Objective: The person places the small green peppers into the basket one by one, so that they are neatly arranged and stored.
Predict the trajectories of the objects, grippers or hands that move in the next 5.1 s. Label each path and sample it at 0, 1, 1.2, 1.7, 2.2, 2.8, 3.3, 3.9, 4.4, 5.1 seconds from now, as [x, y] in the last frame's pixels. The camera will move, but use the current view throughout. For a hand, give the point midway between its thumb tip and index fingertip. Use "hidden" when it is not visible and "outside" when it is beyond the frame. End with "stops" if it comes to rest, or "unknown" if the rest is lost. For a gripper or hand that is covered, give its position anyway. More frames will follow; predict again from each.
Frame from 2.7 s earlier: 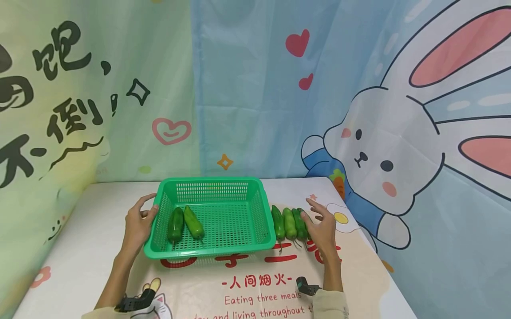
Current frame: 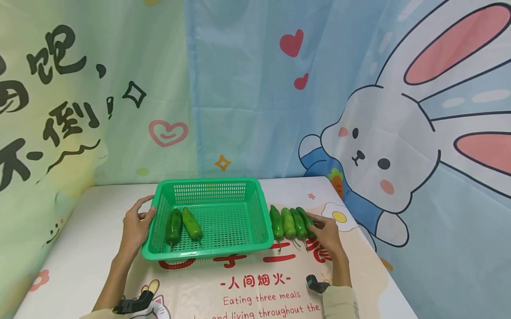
slender curved green pepper: [307, 222] [312, 213] [310, 210] [295, 203] [281, 198] [261, 195] [244, 196] [223, 200] [214, 211] [205, 220]
right hand: [313, 218] [322, 210] [320, 207] [307, 202] [293, 197] [274, 195] [257, 194] [236, 197] [226, 205] [214, 211]

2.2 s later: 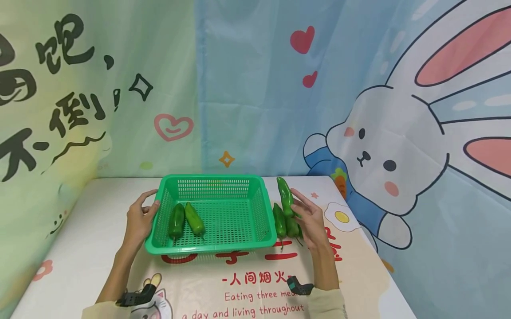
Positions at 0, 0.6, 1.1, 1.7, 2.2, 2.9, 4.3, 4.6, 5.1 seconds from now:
slender curved green pepper: [286, 197] [266, 193] [249, 193] [228, 197] [218, 207] [208, 216] [214, 213] stops
right hand: [297, 196] [278, 193] [261, 192] [240, 194] [229, 201] [217, 207] [239, 198] [247, 196] [263, 195]

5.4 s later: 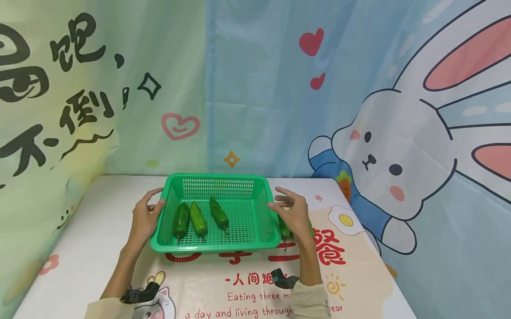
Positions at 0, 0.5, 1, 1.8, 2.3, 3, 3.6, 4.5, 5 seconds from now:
plump dark green pepper: [305, 225] [305, 225] [305, 225] [305, 225] [306, 223] [306, 223] [308, 223] [311, 217] [305, 211]
right hand: [279, 195] [300, 199] [312, 208] [312, 217] [311, 219] [311, 220] [312, 220] [315, 214] [311, 208]

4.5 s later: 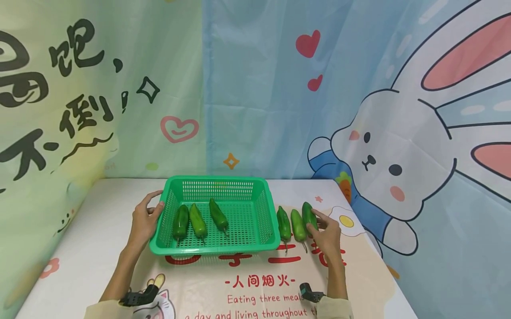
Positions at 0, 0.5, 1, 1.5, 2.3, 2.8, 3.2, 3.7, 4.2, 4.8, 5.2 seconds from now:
slender curved green pepper: [218, 215] [218, 215] [218, 215] [218, 215] [218, 215] [218, 215] [218, 215] [218, 215] [218, 215] [211, 216] [205, 216]
plump dark green pepper: [310, 218] [304, 212] [298, 208] [292, 203] [262, 200] [247, 200] [242, 204] [237, 210] [233, 214] [224, 217] [217, 219]
right hand: [314, 215] [310, 209] [305, 206] [298, 202] [270, 197] [255, 198] [249, 201] [244, 203] [240, 207] [230, 212] [224, 213]

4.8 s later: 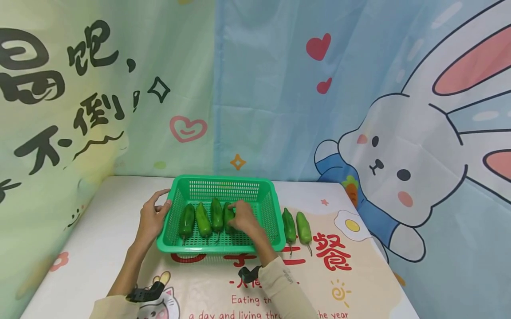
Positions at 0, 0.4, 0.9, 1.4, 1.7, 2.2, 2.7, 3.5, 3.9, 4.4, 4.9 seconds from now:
right hand: [235, 212] [229, 213] [229, 213] [231, 212] [237, 206] [252, 200] [278, 195] [304, 205] [309, 213] [309, 220] [308, 223]

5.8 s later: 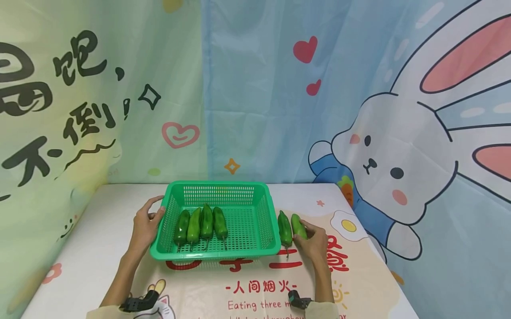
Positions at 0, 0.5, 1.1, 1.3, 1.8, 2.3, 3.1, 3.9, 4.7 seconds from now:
plump light green pepper: [299, 229] [299, 228] [300, 224] [300, 222] [298, 216] [293, 213] [280, 206] [257, 203] [241, 208]
right hand: [303, 225] [304, 225] [304, 220] [305, 219] [303, 214] [299, 211] [286, 204] [264, 201] [248, 205]

